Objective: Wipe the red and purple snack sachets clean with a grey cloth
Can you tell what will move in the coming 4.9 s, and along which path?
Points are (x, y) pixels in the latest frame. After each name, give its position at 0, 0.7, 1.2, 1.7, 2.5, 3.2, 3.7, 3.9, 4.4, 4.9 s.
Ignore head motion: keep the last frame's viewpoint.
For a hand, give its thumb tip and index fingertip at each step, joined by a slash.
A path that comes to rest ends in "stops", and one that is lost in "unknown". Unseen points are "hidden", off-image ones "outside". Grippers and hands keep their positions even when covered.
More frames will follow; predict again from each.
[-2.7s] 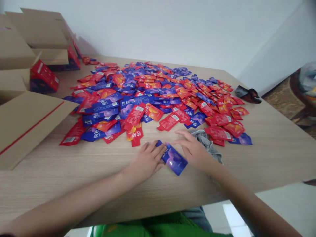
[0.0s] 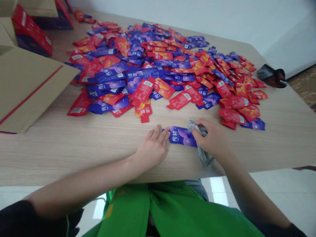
grey cloth: (202, 145) (210, 159) (216, 151) (206, 132) (200, 134) (209, 137) (212, 150) (219, 144) (221, 138) (221, 138)
purple snack sachet: (181, 136) (183, 134) (188, 131) (183, 121) (181, 123) (184, 124) (184, 120) (187, 121) (184, 100) hidden
left hand: (165, 147)/(169, 134) (166, 145)/(170, 134) (179, 134)/(178, 124) (170, 134)/(174, 123) (169, 134)/(174, 124) (170, 133)/(175, 124) (169, 133)/(174, 124) (179, 125)/(175, 121) (173, 101)/(178, 96) (181, 41)/(182, 32)
right hand: (191, 131)/(191, 130) (195, 139)/(198, 141) (213, 132)/(211, 132) (196, 118)/(194, 112) (188, 116)/(186, 115) (195, 118)/(192, 116) (202, 128)/(199, 127) (209, 121)/(209, 118) (194, 98)/(187, 100) (180, 42)/(179, 36)

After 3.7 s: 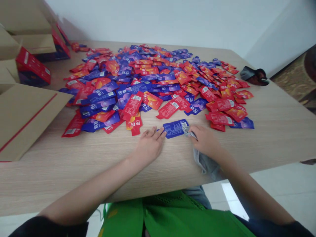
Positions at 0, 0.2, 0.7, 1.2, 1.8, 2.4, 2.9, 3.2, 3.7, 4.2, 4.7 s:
grey cloth: (203, 157) (209, 149) (211, 143) (211, 143) (211, 143) (211, 143) (208, 145) (195, 146) (193, 164) (185, 164) (186, 161)
purple snack sachet: (175, 128) (176, 129) (172, 110) hidden hidden hidden hidden hidden hidden hidden hidden
red snack sachet: hidden hidden hidden hidden hidden (174, 118) (173, 144) (173, 144) (172, 147) (168, 147) (171, 145)
left hand: (161, 143)/(166, 134) (169, 134)/(166, 131) (161, 112)/(166, 107) (163, 58)/(163, 51) unknown
right hand: (193, 134)/(190, 134) (198, 127)/(199, 124) (181, 107)/(174, 109) (164, 59)/(162, 54) (179, 82)/(180, 80) (184, 125)/(174, 121) (199, 133)/(197, 125) (187, 131)/(186, 124) (186, 138)/(183, 137) (173, 147)/(167, 144) (181, 146)/(174, 143)

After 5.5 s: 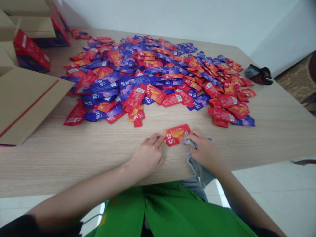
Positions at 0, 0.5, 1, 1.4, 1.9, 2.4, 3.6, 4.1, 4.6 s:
grey cloth: (198, 161) (204, 145) (209, 151) (177, 142) (183, 145) (193, 148) (212, 126) stops
red snack sachet: (176, 135) (175, 134) (174, 133) (172, 132) (171, 136) (174, 135) (173, 81) (160, 51) hidden
left hand: (161, 155)/(165, 141) (170, 139)/(168, 127) (160, 145)/(164, 134) (160, 154)/(162, 143) (161, 155)/(164, 140) (159, 154)/(164, 140) (160, 87)/(165, 81) (159, 56)/(158, 50) (179, 62)/(179, 65)
right hand: (188, 144)/(182, 141) (185, 131)/(182, 122) (196, 131)/(192, 126) (167, 136)/(160, 133) (179, 137)/(172, 131) (187, 136)/(179, 133) (182, 79)/(178, 80) unknown

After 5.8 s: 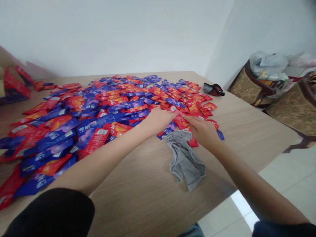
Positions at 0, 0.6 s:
red snack sachet: (179, 115) (139, 179)
left hand: (169, 119)/(175, 117) (135, 214)/(130, 175)
right hand: (190, 123)/(182, 116) (151, 181)/(147, 162)

